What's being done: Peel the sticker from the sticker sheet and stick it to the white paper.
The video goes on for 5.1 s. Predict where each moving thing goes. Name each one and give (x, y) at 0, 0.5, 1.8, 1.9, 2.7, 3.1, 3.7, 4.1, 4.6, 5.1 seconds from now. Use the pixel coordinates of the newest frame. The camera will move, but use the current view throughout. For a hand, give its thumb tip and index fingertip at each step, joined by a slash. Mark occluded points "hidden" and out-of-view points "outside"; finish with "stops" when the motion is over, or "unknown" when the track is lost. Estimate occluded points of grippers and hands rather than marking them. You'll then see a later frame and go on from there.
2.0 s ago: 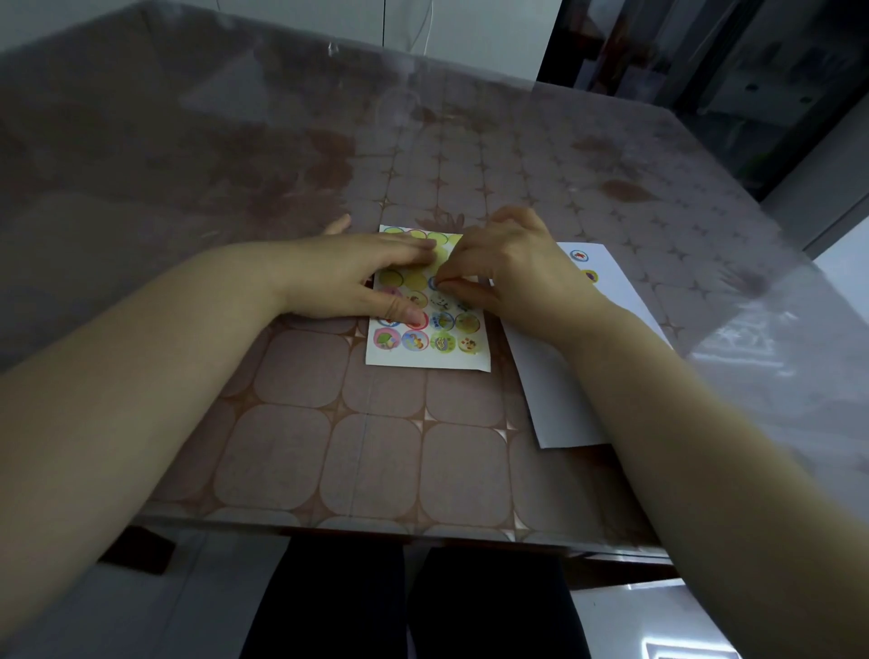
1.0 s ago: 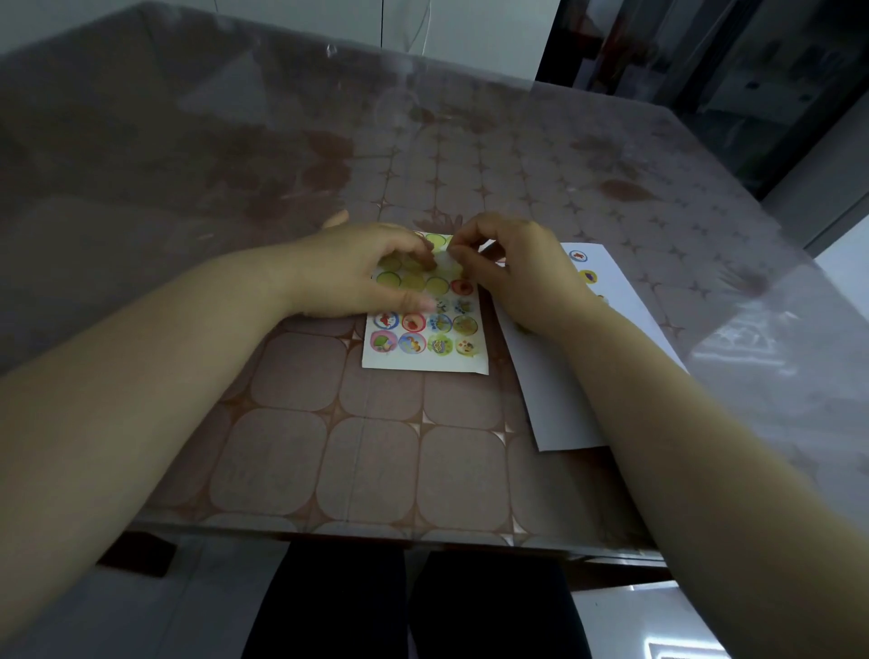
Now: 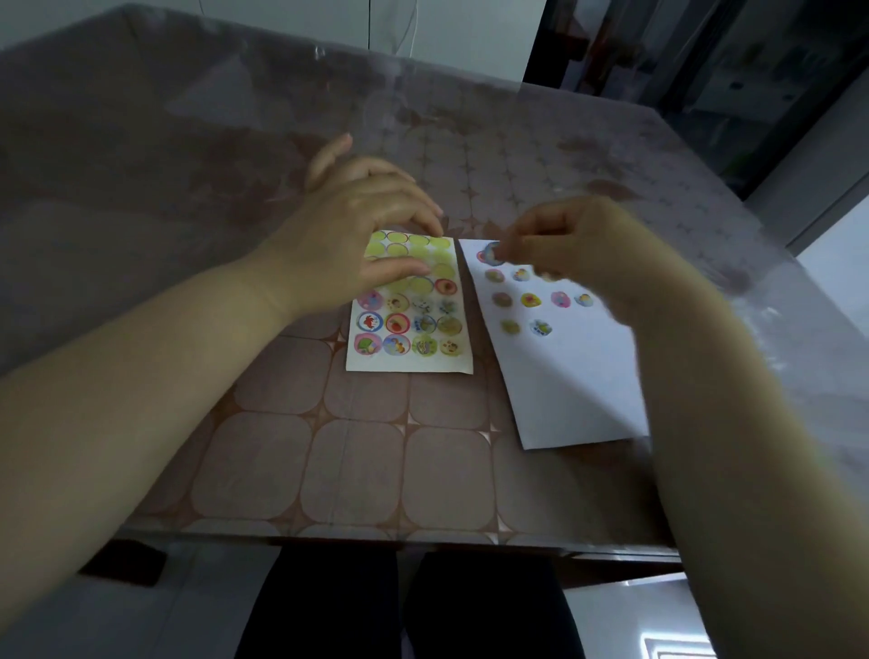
yellow sticker sheet: (410, 302) (410, 302) (410, 302) (410, 302) (410, 302) (410, 302) (421, 289) stops
round white sticker with dark blue rim: (490, 253) (581, 319) hidden hidden hidden hidden hidden hidden hidden hidden
round red-rimmed sticker: (445, 287) (445, 287) (445, 287) (445, 287) (445, 287) (445, 287) (458, 264) (452, 260) (443, 269) (442, 255)
round yellow cartoon sticker: (398, 303) (398, 303) (398, 303) (398, 303) (398, 303) (398, 303) (403, 287) stops
round pale blue-green cartoon sticker: (424, 306) (424, 306) (424, 306) (424, 306) (424, 306) (424, 306) (431, 290) (426, 283) stops
round blue sticker with green figure: (447, 307) (447, 307) (447, 307) (447, 307) (447, 307) (447, 307) (456, 292) (451, 286) (447, 292) (447, 282)
left hand: (438, 261)/(435, 228) (432, 270)/(444, 233) (422, 276)/(438, 217) (427, 291)/(439, 217) (434, 335)/(448, 238) (441, 338)/(450, 243) (444, 333)/(461, 208) (440, 324)/(455, 207) (433, 315)/(441, 233) (442, 323)/(443, 203)
right hand: (487, 253)/(500, 257) (565, 320)/(580, 322) (440, 287)/(438, 268) (440, 283)/(441, 272) (436, 286)/(442, 281) (434, 287)/(440, 277) (451, 263)/(455, 241) (444, 259)/(452, 252) (439, 266)/(442, 252) (440, 250)/(439, 232)

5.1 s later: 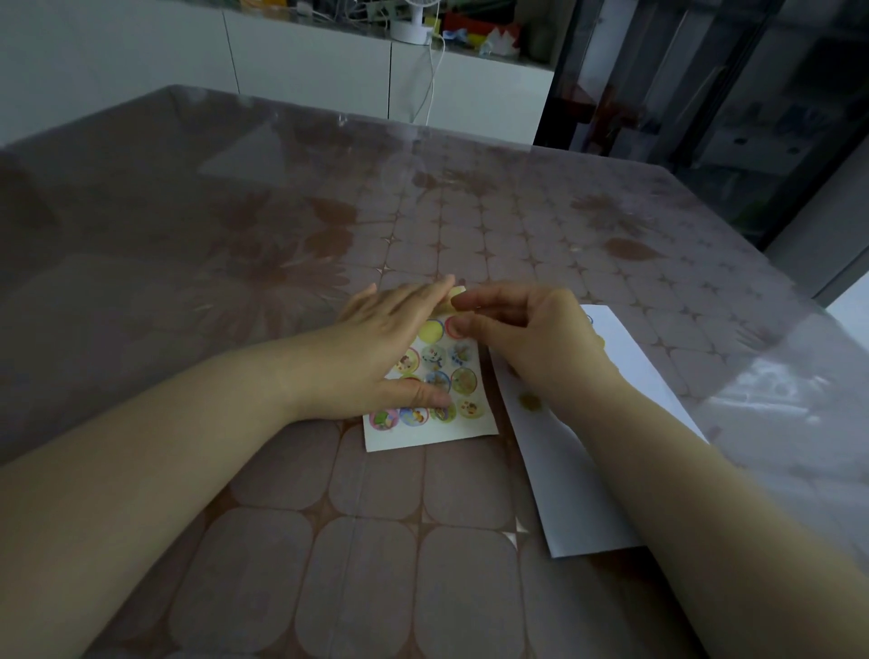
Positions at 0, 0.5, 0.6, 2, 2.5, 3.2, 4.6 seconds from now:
yellow sticker sheet: (429, 364) (428, 366) (428, 367) (422, 363) (419, 322) (417, 308) (413, 312)
round red-rimmed sticker: (455, 327) (455, 330) (454, 333) (458, 321) (465, 293) (456, 287) (518, 280)
round yellow cartoon sticker: (407, 360) (408, 364) (407, 366) hidden (408, 327) hidden hidden
round pale blue-green cartoon sticker: (434, 359) (434, 361) (433, 362) hidden (436, 326) hidden hidden
round blue sticker with green figure: (460, 356) (462, 360) (461, 360) hidden hidden hidden (455, 332)
round blue-rimmed sticker with red figure: hidden hidden hidden (378, 380) (379, 355) (386, 342) hidden
left hand: (455, 404)/(457, 272) (459, 412)/(461, 274) (452, 408)/(461, 279) (452, 348)/(459, 268) (457, 314)/(438, 265) (453, 287)/(344, 147) (439, 304)/(449, 239)
right hand: (453, 321)/(452, 302) (448, 326)/(443, 315) (452, 332)/(440, 319) (456, 343)/(458, 318) (454, 310)/(456, 282) (456, 281)/(456, 269) (528, 276)/(521, 279)

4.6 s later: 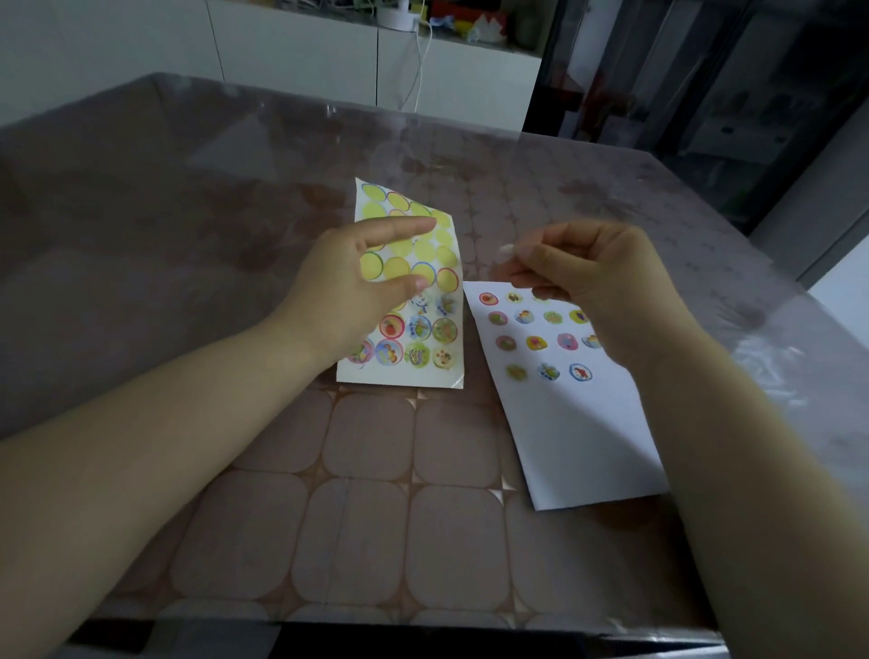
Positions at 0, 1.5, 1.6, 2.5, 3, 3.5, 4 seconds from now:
yellow sticker sheet: (405, 285) (439, 297) (440, 298) (448, 313) (428, 279) (422, 290) (434, 298)
round red-rimmed sticker: (505, 253) (611, 367) stops
round pink sticker: hidden (395, 300) (396, 300) (433, 302) (547, 364) (527, 394) (524, 398)
round pale blue-green cartoon sticker: hidden (452, 295) (452, 295) (449, 283) (447, 277) (437, 290) (451, 300)
round blue sticker with green figure: (445, 306) (479, 292) (479, 293) (474, 279) (471, 271) (463, 288) (477, 298)
round blue-rimmed sticker with red figure: hidden (399, 327) (401, 328) (436, 330) (406, 314) (390, 317) (401, 326)
left hand: (429, 279)/(438, 216) (417, 288)/(430, 184) (409, 287)/(428, 184) (439, 307)/(443, 202) (384, 268)/(399, 187) (375, 271)/(389, 187) (388, 276)/(405, 194)
right hand: (514, 250)/(508, 252) (601, 368)/(623, 342) (602, 360)/(623, 344) (434, 296)/(440, 297) (531, 363)/(541, 361) (509, 396)/(521, 392) (510, 407)/(581, 360)

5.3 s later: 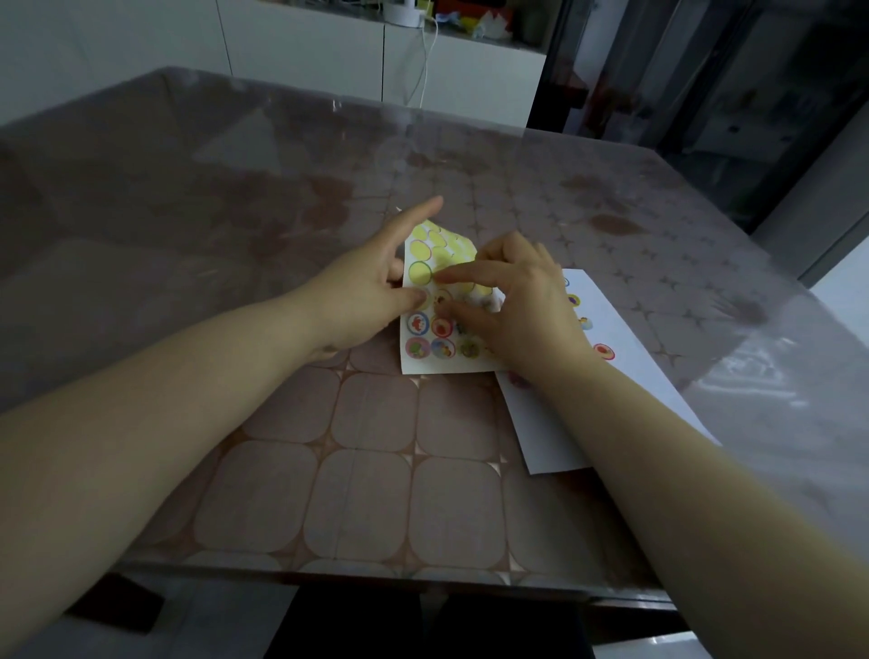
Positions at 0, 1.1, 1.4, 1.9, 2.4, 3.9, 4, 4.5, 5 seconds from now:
round yellow cartoon sticker: (444, 298) (439, 291) (439, 292) (445, 278) (445, 290) (559, 318) (589, 358) (560, 376) (561, 376)
round pale blue-green cartoon sticker: hidden hidden hidden hidden hidden (448, 296) (451, 289) (463, 276) (469, 279)
round blue sticker with green figure: hidden hidden hidden hidden hidden (470, 301) (473, 295) (488, 280) (493, 283)
left hand: (425, 297)/(444, 200) (424, 277)/(431, 203) (425, 281)/(432, 208) (444, 321)/(447, 207) (440, 324)/(473, 261) (432, 311)/(443, 227) (431, 307)/(447, 225) (437, 295)/(450, 201) (441, 299)/(450, 200)
right hand: (436, 301)/(434, 271) (432, 292)/(430, 274) (434, 292)/(428, 281) (452, 272)/(445, 273) (452, 296)/(454, 278) (544, 318)/(565, 332) (571, 354)/(591, 363) (542, 371)/(555, 375) (546, 373)/(605, 344)

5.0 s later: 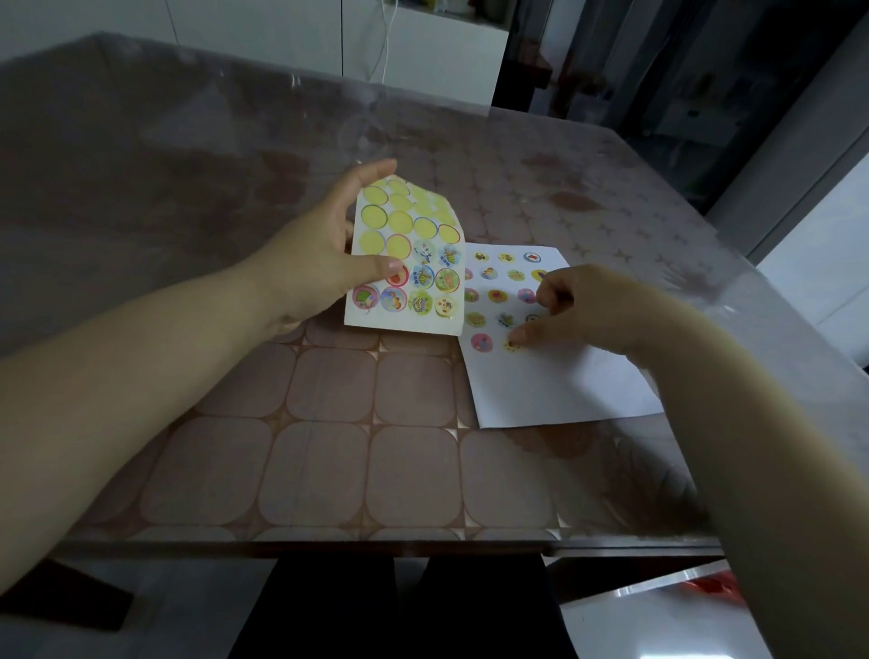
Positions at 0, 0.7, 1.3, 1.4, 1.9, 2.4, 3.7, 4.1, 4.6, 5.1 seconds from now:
yellow sticker sheet: (409, 258) (409, 259) (402, 263) (399, 265) (394, 275) (402, 272) (407, 247) (408, 252) (398, 262) (403, 261)
round pale blue-green cartoon sticker: (425, 251) (425, 254) (425, 256) (424, 257) (482, 255) (546, 339) hidden hidden (542, 347) (542, 347)
round blue sticker with green figure: (449, 255) hidden hidden hidden (431, 276) (444, 267) (448, 257) (447, 258) (528, 250) (585, 343)
left hand: (398, 273)/(404, 171) (404, 269)/(394, 153) (410, 245)/(412, 157) (412, 244)/(410, 155) (409, 266)/(405, 170) (414, 257)/(415, 171) (423, 254)/(419, 160) (416, 256)/(404, 146) (406, 257)/(405, 153) (408, 256)/(411, 154)
right hand: (503, 342)/(557, 312) (425, 259)/(432, 228) (420, 255)/(420, 247) (425, 256)/(423, 246) (481, 244)/(481, 256) (537, 328)/(541, 333) (442, 263)/(446, 237) (440, 262)/(447, 252) (521, 248)/(524, 240) (572, 342)/(578, 318)

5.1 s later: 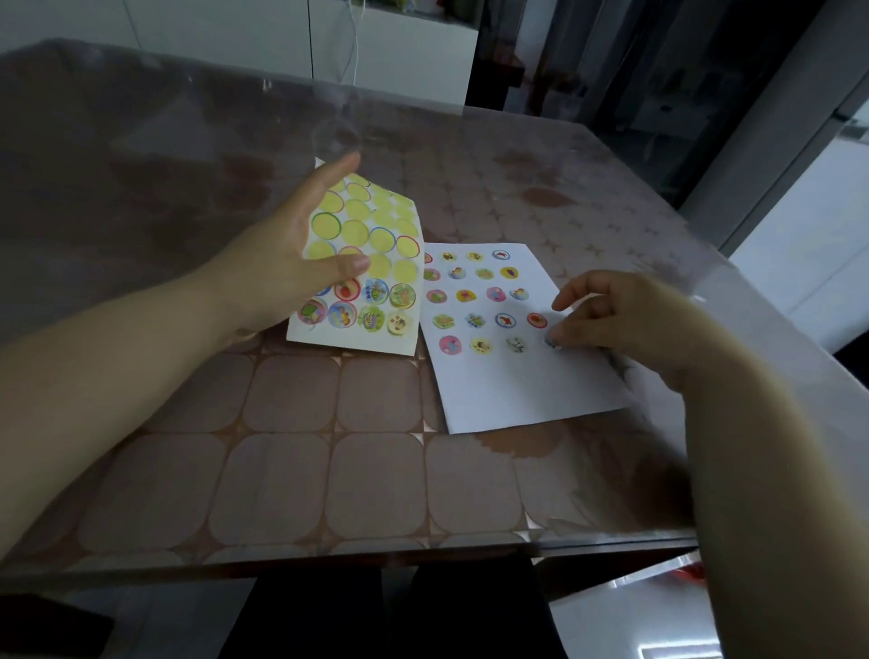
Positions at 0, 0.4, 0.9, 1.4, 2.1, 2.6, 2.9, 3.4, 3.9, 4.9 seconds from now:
yellow sticker sheet: (365, 262) (364, 263) (368, 260) (370, 261) (358, 251) (369, 250) (370, 251) (368, 262) (369, 253) (349, 225)
round blue-rimmed sticker with red figure: hidden hidden (329, 288) (330, 286) (335, 287) (344, 266) (346, 268) (344, 277) (346, 266) (464, 366)
left hand: (370, 257)/(367, 152) (370, 257)/(366, 152) (373, 252)/(373, 153) (365, 248)/(373, 160) (350, 266)/(371, 155) (345, 272)/(350, 146) (344, 260)/(355, 147) (347, 279)/(362, 165) (360, 302)/(367, 169) (327, 277)/(319, 146)
right hand: (542, 339)/(548, 313) (538, 345)/(560, 315) (509, 291)/(534, 291) (520, 334)/(571, 312) (341, 294)/(356, 260) (340, 267)/(336, 239) (344, 270)/(336, 248) (340, 268)/(340, 259) (344, 256)/(345, 248) (453, 366)/(458, 359)

